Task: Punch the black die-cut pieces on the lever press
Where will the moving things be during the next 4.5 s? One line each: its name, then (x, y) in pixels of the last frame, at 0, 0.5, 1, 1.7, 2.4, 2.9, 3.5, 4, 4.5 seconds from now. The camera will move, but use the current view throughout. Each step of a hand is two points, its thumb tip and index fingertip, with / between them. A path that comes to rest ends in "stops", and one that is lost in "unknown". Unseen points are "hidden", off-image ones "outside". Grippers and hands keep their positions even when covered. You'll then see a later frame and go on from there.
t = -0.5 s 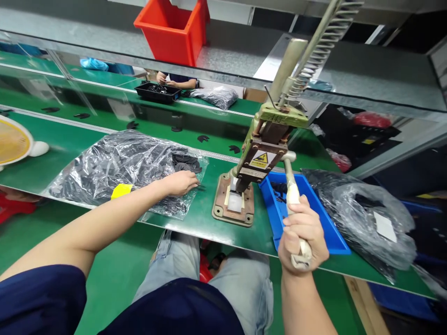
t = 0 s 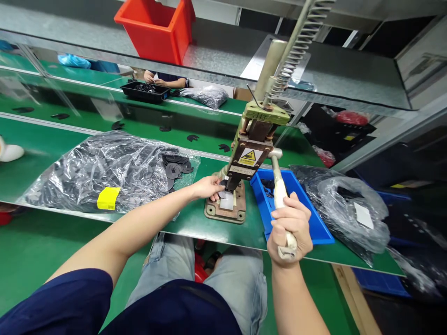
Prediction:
cloth-wrapped press lever: (281, 200) (282, 200) (281, 196) (280, 198) (280, 198) (342, 146) (343, 155) stops
small black strip: hidden hidden (226, 191) (226, 191) (226, 191) (226, 188) (225, 215) (227, 219) (237, 227)
black notched die-cut disc: hidden hidden (190, 167) (210, 184) (220, 186) (220, 191) (218, 209) (223, 220) (225, 218)
left hand: (229, 188)/(221, 188) (229, 191)/(226, 189) (192, 171)/(195, 169) (215, 181)/(210, 180) (224, 188)/(219, 189) (226, 188)/(220, 189) (223, 209)/(215, 210) (228, 215)/(215, 219) (231, 216)/(218, 219)
right hand: (275, 220)/(273, 225) (277, 230)/(272, 230) (276, 225)/(274, 229) (277, 225)/(274, 228) (279, 226)/(274, 229) (358, 172)/(378, 125) (226, 218)/(224, 215) (229, 226)/(226, 223) (233, 224)/(233, 219)

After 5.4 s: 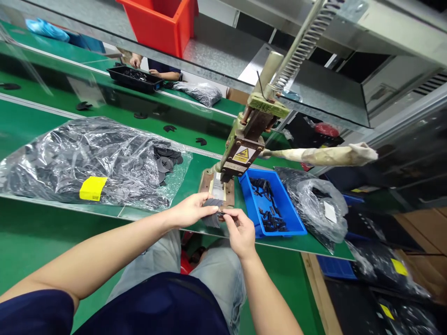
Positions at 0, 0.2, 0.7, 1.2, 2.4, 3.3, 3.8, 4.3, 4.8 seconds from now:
cloth-wrapped press lever: (320, 156) (320, 156) (320, 156) (320, 156) (320, 156) (320, 156) (320, 156) (320, 156) (294, 178)
small black strip: hidden hidden hidden (275, 184) (265, 210) (226, 214) (222, 214) (215, 188) (221, 184)
left hand: (222, 209)/(217, 206) (218, 209)/(214, 208) (194, 214)/(193, 215) (195, 215)/(193, 217) (220, 225)/(225, 215) (217, 214)/(217, 219) (219, 213)/(214, 220) (213, 190)/(211, 190) (216, 186)/(218, 187)
right hand: (225, 215)/(222, 212) (227, 215)/(223, 213) (274, 169)/(275, 168) (270, 193)/(274, 189) (256, 209)/(255, 201) (226, 224)/(227, 216) (225, 224)/(225, 216) (268, 193)/(275, 183) (295, 187)/(298, 198)

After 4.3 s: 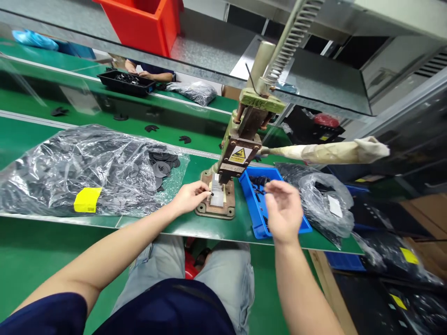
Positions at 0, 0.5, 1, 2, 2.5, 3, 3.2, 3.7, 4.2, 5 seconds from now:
cloth-wrapped press lever: (326, 152) (294, 179) (268, 191) stops
small black strip: (211, 194) (217, 188) hidden hidden hidden hidden hidden hidden (217, 187) (217, 187)
black notched die-cut disc: hidden hidden hidden (176, 173) (187, 182) (207, 185) (212, 190) (213, 190) hidden hidden
black notched die-cut disc: hidden hidden hidden hidden hidden hidden hidden hidden (177, 167) (197, 185)
left hand: (211, 194)/(209, 193) (215, 189)/(217, 190) (179, 169)/(182, 164) (174, 182)/(178, 179) (185, 185)/(190, 182) (214, 185)/(205, 187) (221, 185)/(213, 186) (219, 186)/(218, 185) (177, 170)/(181, 163) (197, 189)/(195, 189)
right hand: (268, 194)/(275, 182) (295, 189)/(299, 201) (261, 218)/(263, 226) stops

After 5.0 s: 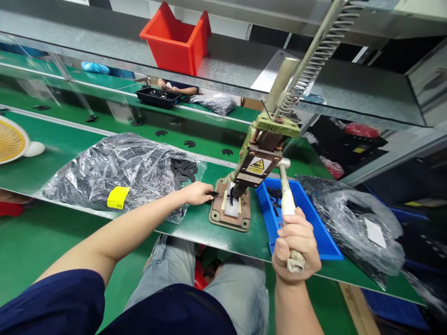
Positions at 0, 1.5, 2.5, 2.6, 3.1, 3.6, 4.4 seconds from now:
cloth-wrapped press lever: (288, 208) (286, 205) (351, 158) (353, 169) stops
small black strip: (232, 196) (232, 196) (230, 195) (228, 198) (233, 225) (230, 222) (240, 231)
black notched die-cut disc: (212, 194) (224, 192) (224, 197) (220, 199) (224, 219) (224, 221) (233, 229)
left hand: (211, 198)/(210, 197) (230, 194)/(224, 195) (230, 194)/(224, 195) (228, 195)/(220, 196) (232, 221)/(223, 220) (229, 215)/(221, 209) (240, 225)/(221, 226)
right hand: (279, 236)/(280, 244) (279, 235)/(283, 244) (379, 188)/(402, 148) (338, 196)/(354, 179) (228, 222)/(228, 223) (235, 229)/(232, 224) (240, 237)/(237, 231)

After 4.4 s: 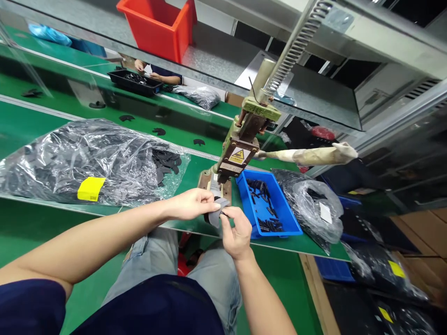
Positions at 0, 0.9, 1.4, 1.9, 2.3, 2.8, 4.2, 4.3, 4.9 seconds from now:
cloth-wrapped press lever: (309, 156) (309, 156) (309, 156) (309, 156) (309, 156) (309, 156) (309, 156) (309, 156) (271, 189)
small black strip: hidden hidden hidden hidden (271, 205) (235, 216) (214, 189) (212, 185) (217, 184)
left hand: (223, 208)/(205, 210) (201, 218)/(196, 221) (201, 218)/(196, 222) (201, 220)/(195, 222) (200, 219)/(195, 221) (224, 222)/(231, 215) (208, 193)/(210, 192) (207, 187)/(209, 187) (210, 188)/(215, 189)
right hand: (223, 219)/(220, 213) (268, 164)/(271, 162) (260, 201)/(262, 191) (250, 208)/(253, 203) (265, 204)/(268, 203) (234, 217)/(233, 211) (245, 199)/(244, 196) (271, 185)/(270, 180) (268, 202)/(270, 212)

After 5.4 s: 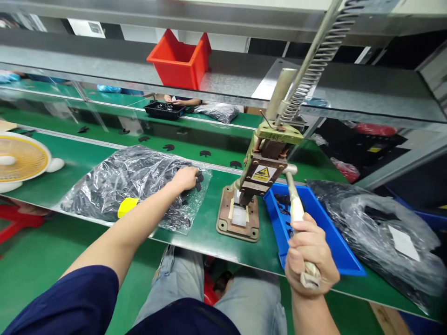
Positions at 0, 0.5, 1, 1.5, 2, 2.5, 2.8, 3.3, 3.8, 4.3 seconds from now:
black notched die-cut disc: (198, 177) (194, 176) (233, 208) (233, 208) (234, 208) (234, 210) (236, 209) hidden hidden hidden
black notched die-cut disc: hidden hidden hidden hidden hidden hidden hidden (193, 182) (210, 190) (220, 198)
left hand: (197, 179)/(198, 175) (192, 176)/(192, 174) (237, 202)/(231, 202) (240, 204)/(238, 202) (242, 204)/(236, 203) (243, 206)/(238, 205) (242, 205)/(238, 205) (189, 187)/(192, 180) (205, 195)/(211, 193) (226, 202)/(219, 204)

